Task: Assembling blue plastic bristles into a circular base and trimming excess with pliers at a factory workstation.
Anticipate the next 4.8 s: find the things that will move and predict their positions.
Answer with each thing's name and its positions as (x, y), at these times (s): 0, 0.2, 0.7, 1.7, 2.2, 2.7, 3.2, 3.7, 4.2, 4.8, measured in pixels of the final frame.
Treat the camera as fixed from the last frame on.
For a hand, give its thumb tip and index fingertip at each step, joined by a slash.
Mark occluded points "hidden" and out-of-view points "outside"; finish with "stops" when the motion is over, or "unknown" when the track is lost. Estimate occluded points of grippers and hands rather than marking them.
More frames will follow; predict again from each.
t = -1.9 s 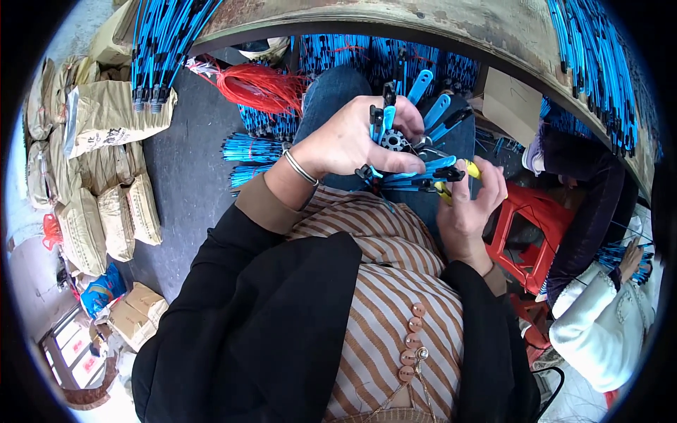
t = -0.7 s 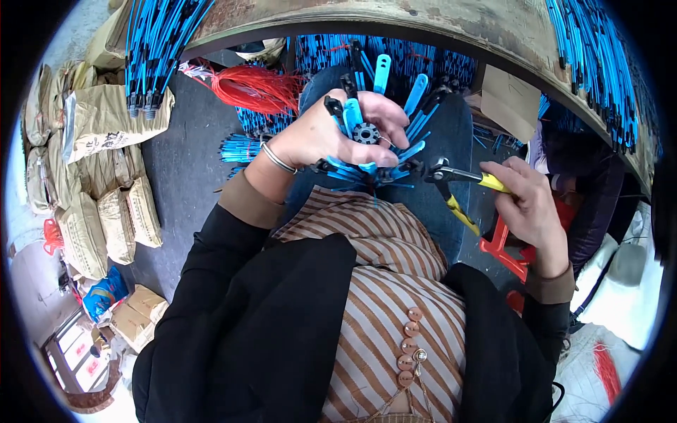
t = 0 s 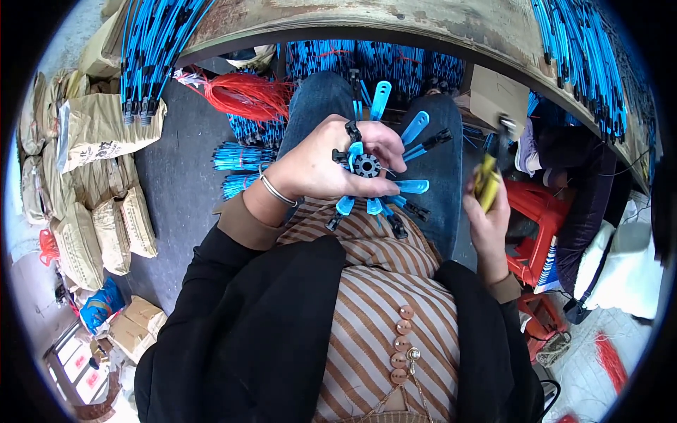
blue rib assembly with round gray hub: (366, 166) (366, 169) (368, 166) (356, 162) (358, 158) (360, 165) (342, 141) (342, 152) (350, 163) (350, 173)
yellow-handled pliers: (492, 164) (473, 192) (438, 182) (426, 198) (421, 182) (416, 195) (548, 114) outside outside outside
left hand: (387, 191)/(404, 160) (385, 197)/(403, 162) (389, 197)/(398, 164) (378, 192)/(392, 161) (377, 188)/(392, 157) (378, 198)/(396, 166) (365, 164)/(374, 145) (364, 171)/(377, 154) (368, 185)/(381, 166) (369, 195)/(385, 168)
right hand: (462, 201)/(481, 161) (445, 212)/(461, 171) (471, 183)/(465, 175) (449, 233)/(433, 196) (440, 207)/(447, 149) (418, 220)/(407, 206) (536, 142)/(544, 114) (455, 16)/outside outside (518, 6)/outside

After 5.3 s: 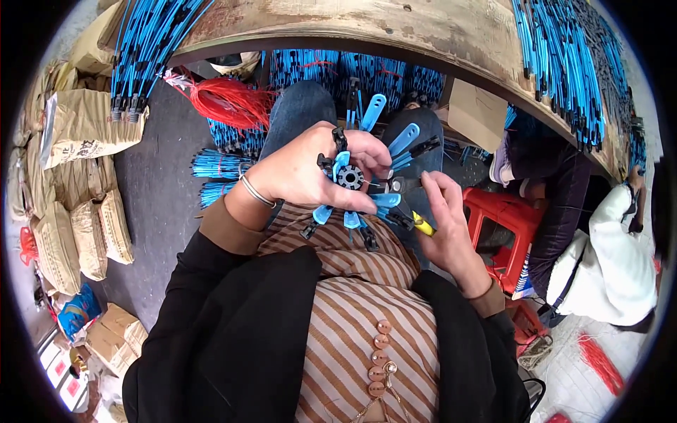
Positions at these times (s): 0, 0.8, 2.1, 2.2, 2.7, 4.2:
blue rib assembly with round gray hub: (350, 178) (351, 180) (341, 187) (341, 189) (347, 184) (332, 197)
yellow-handled pliers: (416, 203) (421, 193) (407, 218) (409, 222) (402, 213) (403, 217)
left hand: (368, 212)/(384, 172) (362, 227)/(383, 183) (356, 217)/(374, 192) (356, 221)/(374, 195) (364, 216)/(379, 188) (351, 232)/(358, 204)
right hand: (420, 225)/(415, 179) (435, 195)/(432, 176) (418, 266)/(413, 207) (424, 274)/(413, 214) (418, 249)/(409, 189) (428, 247)/(414, 232)

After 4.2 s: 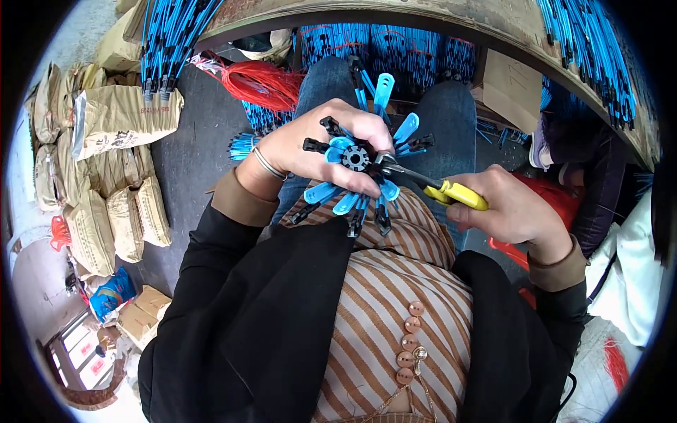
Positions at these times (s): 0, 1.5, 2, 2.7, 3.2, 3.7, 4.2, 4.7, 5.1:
blue rib assembly with round gray hub: (355, 159) (168, 6) hidden hidden hidden hidden hidden hidden hidden
yellow-handled pliers: (432, 185) outside outside outside stops
left hand: (375, 194)/(382, 166) outside (108, 24)/(127, 40) (157, 3)/outside outside outside outside outside outside
right hand: (457, 218)/(444, 201) (489, 16)/outside outside outside outside outside unknown

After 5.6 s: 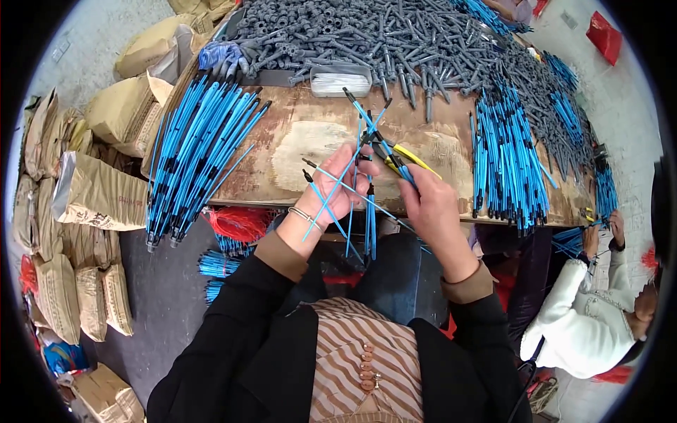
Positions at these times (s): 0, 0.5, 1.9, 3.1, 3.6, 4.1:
bunch of blue ribs with black tips: (354, 201) (347, 187) (343, 192) (344, 179) stops
blue hinged rib: hidden hidden (490, 110) (367, 212) (366, 185) hidden
left hand: (346, 158)/(359, 147) (334, 178)/(343, 165) (338, 171)/(352, 160) (339, 164)/(345, 142) (352, 167)/(353, 146) (347, 172)/(350, 153)
right hand: (406, 186)/(409, 170) (468, 153)/(469, 152) (493, 123)/(495, 115) (377, 211)/(384, 216) (374, 215)/(382, 219) (412, 163)/(415, 159)

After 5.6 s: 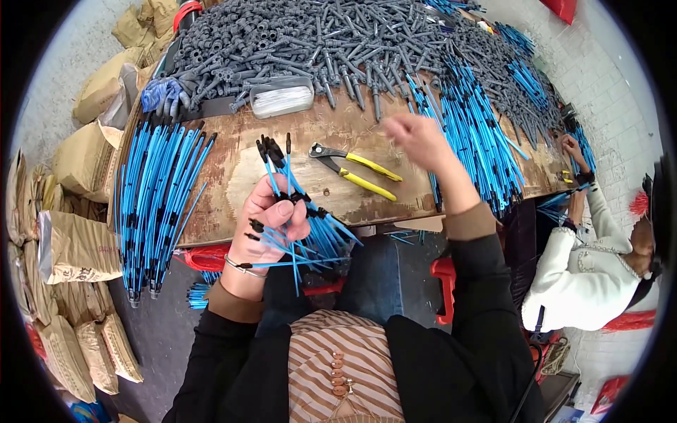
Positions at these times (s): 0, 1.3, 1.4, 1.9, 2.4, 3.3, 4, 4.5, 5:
bunch of blue ribs with black tips: (294, 203) (269, 214) (275, 213) (304, 222) (297, 249) (279, 219) (288, 220) (290, 230) (288, 219)
blue hinged rib: hidden (423, 40) (370, 112) (326, 220) hidden hidden hidden hidden hidden
blue hinged rib: hidden hidden hidden hidden hidden (441, 68) (307, 201) hidden hidden
blue hinged rib: hidden hidden hidden hidden hidden (416, 160) (416, 160) (417, 138) (384, 198)
left hand: (285, 212)/(288, 188) (264, 208)/(275, 196) (267, 199)/(278, 187) (299, 222)/(311, 207) (299, 260)/(304, 241) (273, 211)/(285, 196) (290, 213)/(290, 196) (295, 227)/(296, 214) (290, 220)/(296, 202)
right hand: (388, 131)/(392, 139) (411, 52)/(402, 26) (375, 140)/(355, 120) (346, 232)/(349, 225) (425, 171)/(425, 162) (455, 89)/(456, 80) (353, 206)/(347, 195) (421, 141)/(425, 138) (400, 208)/(388, 193)

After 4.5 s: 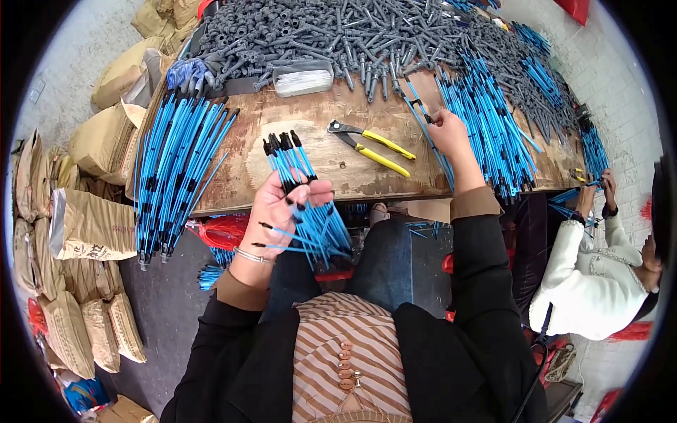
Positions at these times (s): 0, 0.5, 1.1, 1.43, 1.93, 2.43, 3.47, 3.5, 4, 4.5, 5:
bunch of blue ribs with black tips: (303, 196) (300, 186) (310, 208) (314, 204) (319, 209) (314, 202) (303, 199) stops
blue hinged rib: (428, 122) (392, 161) (339, 206) hidden hidden hidden hidden hidden hidden hidden hidden
left hand: (307, 192)/(309, 181) (303, 186)/(309, 169) (320, 206)/(322, 189) (329, 201)/(329, 185) (327, 206)/(328, 190) (324, 205)/(327, 188) (311, 207)/(315, 191) (310, 206)/(314, 190) (313, 200)/(316, 189) stops
right hand: (432, 126)/(436, 123) (409, 176)/(397, 162) (349, 229)/(345, 212) (355, 224)/(350, 206) (324, 320)/(300, 291) (346, 187)/(345, 156) (313, 75)/(313, 74) (310, 75)/(311, 75) (305, 66)/(305, 63) (338, 164)/(327, 155) (340, 160)/(325, 149)

